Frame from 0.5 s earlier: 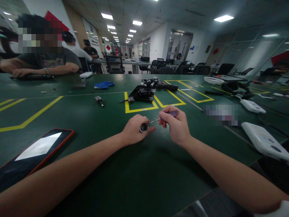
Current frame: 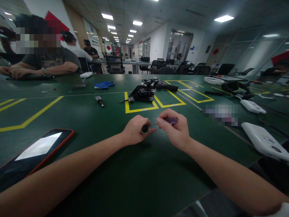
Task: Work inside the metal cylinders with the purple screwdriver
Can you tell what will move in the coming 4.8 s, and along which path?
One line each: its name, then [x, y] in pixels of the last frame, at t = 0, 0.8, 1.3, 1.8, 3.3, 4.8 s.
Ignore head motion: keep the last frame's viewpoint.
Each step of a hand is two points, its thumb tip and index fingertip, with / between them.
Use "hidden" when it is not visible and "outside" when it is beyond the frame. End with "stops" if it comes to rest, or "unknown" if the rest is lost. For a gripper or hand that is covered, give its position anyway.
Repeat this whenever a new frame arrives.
purple-handled screwdriver: [165, 122] [166, 118] [164, 128] [164, 119] [149, 141] [159, 149]
metal cylinder with silver rim: [145, 128] [145, 129] [144, 129] [145, 128] [133, 157] [135, 163]
left hand: [155, 131]/[149, 129] [155, 131]/[149, 128] [154, 130]/[148, 129] [155, 131]/[149, 129] [148, 160]/[139, 159] [151, 166]/[141, 165]
right hand: [158, 120]/[161, 124] [161, 114]/[163, 120] [156, 127]/[159, 132] [160, 114]/[162, 119] [134, 137]/[144, 148] [145, 144]/[152, 154]

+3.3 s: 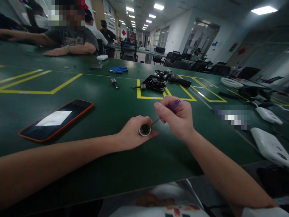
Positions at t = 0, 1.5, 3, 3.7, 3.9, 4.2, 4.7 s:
purple-handled screwdriver: [168, 112] [176, 118] [173, 119] [173, 118] [173, 117] [173, 117] [173, 119]
metal cylinder with silver rim: [145, 130] [146, 134] stops
left hand: [158, 134]/[149, 132] [160, 139]/[151, 136] [160, 138]/[154, 135] [159, 137]/[153, 136] [159, 137]/[151, 137] [158, 137]/[151, 137] [159, 138]/[154, 136]
right hand: [155, 105]/[161, 117] [166, 111]/[168, 122] [159, 114]/[166, 126] [160, 114]/[165, 125] [160, 113]/[165, 124] [161, 112]/[165, 123] [160, 116]/[166, 127]

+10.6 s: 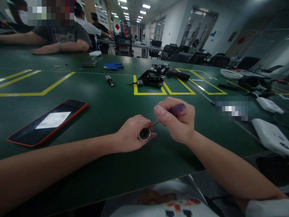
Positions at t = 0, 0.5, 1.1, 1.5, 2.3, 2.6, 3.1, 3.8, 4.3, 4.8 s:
right hand: [156, 110]/[162, 122] [155, 106]/[161, 118] [155, 108]/[161, 120] [156, 105]/[161, 118] [156, 104]/[161, 117] [157, 108]/[161, 120] [156, 104]/[161, 117] [155, 104]/[160, 116] [159, 102]/[162, 116] [159, 110]/[162, 121]

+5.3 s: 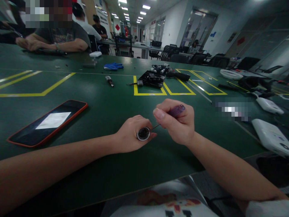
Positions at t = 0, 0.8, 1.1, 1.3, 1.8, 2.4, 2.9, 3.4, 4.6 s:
purple-handled screwdriver: [170, 116] [174, 116] [172, 119] [172, 118] [174, 118] [171, 127] [173, 120] [173, 119] [164, 109]
metal cylinder with silver rim: [144, 133] [143, 133] [144, 133] [144, 133] [144, 133] [141, 129] [141, 129] [142, 128] [140, 127]
left hand: [155, 134]/[150, 133] [156, 135]/[148, 134] [156, 135]/[150, 133] [156, 135]/[150, 132] [157, 136]/[151, 133] [155, 132]/[146, 130] [155, 132]/[148, 129] [155, 132]/[149, 129] [154, 129]/[145, 128]
right hand: [155, 114]/[161, 124] [162, 111]/[164, 124] [156, 116]/[163, 128] [156, 116]/[162, 127] [160, 113]/[165, 126] [155, 126]/[161, 136] [158, 115]/[162, 126] [160, 112]/[162, 125] [151, 109]/[162, 112]

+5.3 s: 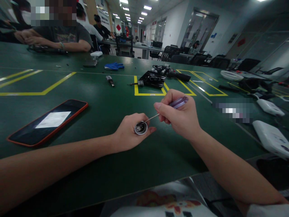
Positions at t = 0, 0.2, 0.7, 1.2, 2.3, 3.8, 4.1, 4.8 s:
purple-handled screwdriver: [168, 108] [166, 109] [168, 108] [166, 108] [167, 109] [169, 113] [172, 113] [173, 119]
right hand: [154, 106]/[164, 112] [153, 108]/[163, 114] [155, 105]/[165, 112] [153, 106]/[164, 112] [153, 109]/[164, 115] [153, 112]/[167, 119] [156, 112]/[170, 119] [154, 115]/[170, 124]

